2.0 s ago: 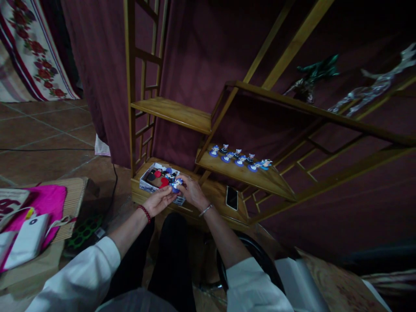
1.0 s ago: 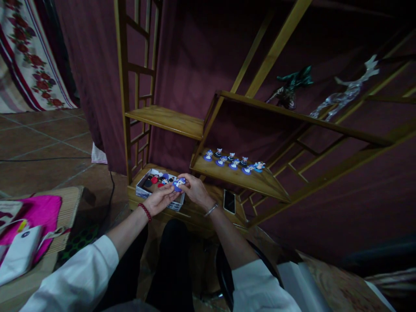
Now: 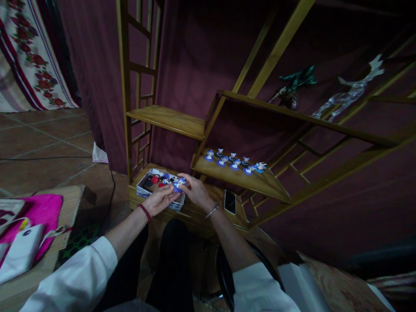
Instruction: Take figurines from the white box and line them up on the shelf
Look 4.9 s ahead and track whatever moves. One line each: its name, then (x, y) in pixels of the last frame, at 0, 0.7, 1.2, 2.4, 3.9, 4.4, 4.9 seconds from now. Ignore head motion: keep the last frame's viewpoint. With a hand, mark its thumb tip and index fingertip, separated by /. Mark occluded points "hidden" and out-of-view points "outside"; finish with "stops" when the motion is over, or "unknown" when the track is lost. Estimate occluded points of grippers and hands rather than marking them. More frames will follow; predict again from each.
small white and blue figurine on a round blue base: (178, 184) (189, 180) (198, 178) (213, 165) (210, 163) stops
left hand: (175, 188)/(176, 186) (184, 184)/(184, 182) (193, 181)/(193, 180) (204, 177)/(210, 167) (199, 179)/(209, 168) (198, 181)/(209, 169) (197, 187)/(207, 170)
right hand: (180, 186)/(177, 176) (186, 188)/(188, 174) (194, 186)/(198, 173) (209, 171)/(213, 159) (209, 169)/(210, 162) (209, 169)/(211, 162) (214, 169)/(217, 163)

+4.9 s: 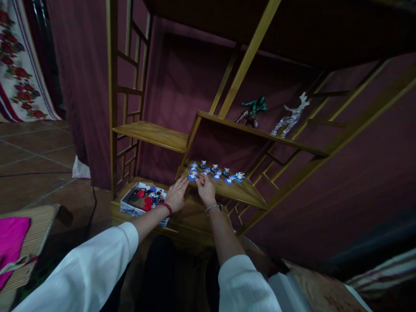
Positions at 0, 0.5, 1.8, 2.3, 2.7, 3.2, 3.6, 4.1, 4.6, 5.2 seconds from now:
left hand: (181, 197)/(190, 181) (179, 206)/(187, 192) (152, 207)/(150, 209) (148, 209)/(151, 206) (149, 208)/(152, 206) (150, 206)/(152, 204) (152, 203)/(150, 200) stops
right hand: (197, 179)/(199, 174) (198, 189)/(197, 185) (160, 205)/(157, 204) (157, 209)/(155, 204) (157, 208)/(156, 202) stops

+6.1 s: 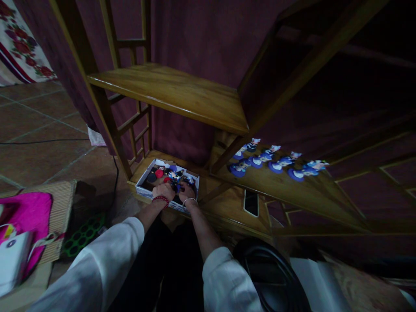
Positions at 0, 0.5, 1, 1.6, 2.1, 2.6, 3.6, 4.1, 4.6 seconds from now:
small white and blue figurine: hidden (178, 186) (177, 184) (179, 186) (181, 193) (181, 203) (182, 211) (185, 199) (185, 195)
right hand: (181, 190)/(179, 183) (178, 192)/(177, 187) (182, 188)/(179, 183) (182, 189)/(180, 182) (184, 196)/(183, 186) (183, 206)/(184, 193) (184, 219)/(181, 202) (185, 205)/(184, 194) (185, 197)/(185, 192)

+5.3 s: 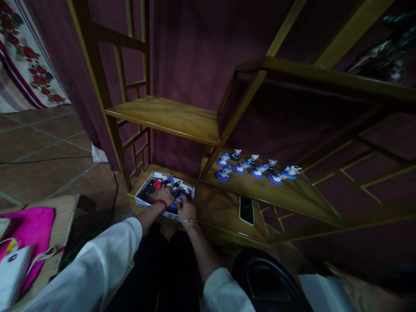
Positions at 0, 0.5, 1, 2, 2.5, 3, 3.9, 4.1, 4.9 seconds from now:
small white and blue figurine: (178, 200) (178, 200) (178, 200) (177, 197) (177, 210) (176, 235) (157, 269) (153, 271) (154, 262)
round blue figurine base: (170, 180) (170, 180) (171, 180) (169, 192) (167, 203) (163, 221) (157, 246) (155, 251) (154, 243)
left hand: (171, 196)/(172, 190) (175, 181)/(173, 178) (174, 184)/(173, 180) (168, 192)/(168, 190) unknown
right hand: (178, 202)/(180, 197) (178, 202)/(179, 198) (178, 202)/(178, 198) (177, 199)/(178, 195) (177, 212)/(177, 207) (174, 236)/(175, 230) (152, 277)/(156, 262) (149, 284)/(155, 266) (154, 267)/(156, 254)

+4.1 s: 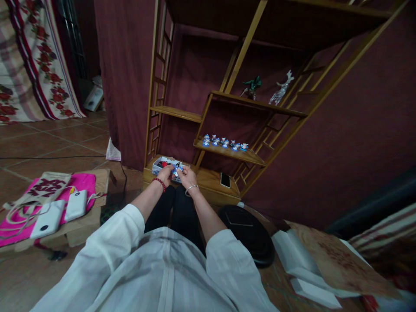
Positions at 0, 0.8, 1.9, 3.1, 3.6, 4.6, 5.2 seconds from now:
small white and blue figurine: (178, 171) (177, 173) (180, 169) (182, 166) stops
round blue figurine base: (176, 174) (174, 173) (177, 171) (181, 169) stops
right hand: (178, 170)/(179, 170) (178, 172)/(177, 172) (182, 167)/(182, 168) (183, 165)/(184, 163) (184, 163)/(184, 160) stops

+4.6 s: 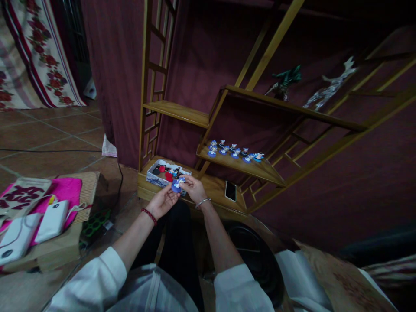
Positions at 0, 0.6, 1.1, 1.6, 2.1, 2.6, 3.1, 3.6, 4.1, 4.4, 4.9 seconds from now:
left hand: (172, 184)/(176, 186) (171, 184)/(175, 185) (170, 184)/(174, 185) (171, 185)/(173, 184) (173, 187)/(170, 180) (171, 186)/(170, 178) (173, 187)/(171, 177) (172, 188)/(171, 179) (171, 185)/(172, 181) stops
right hand: (180, 184)/(179, 178) (178, 185)/(178, 178) (177, 186)/(177, 179) (176, 183)/(178, 178) (177, 182)/(178, 176) (176, 182)/(175, 175) (176, 182)/(175, 175) (175, 183)/(172, 177) stops

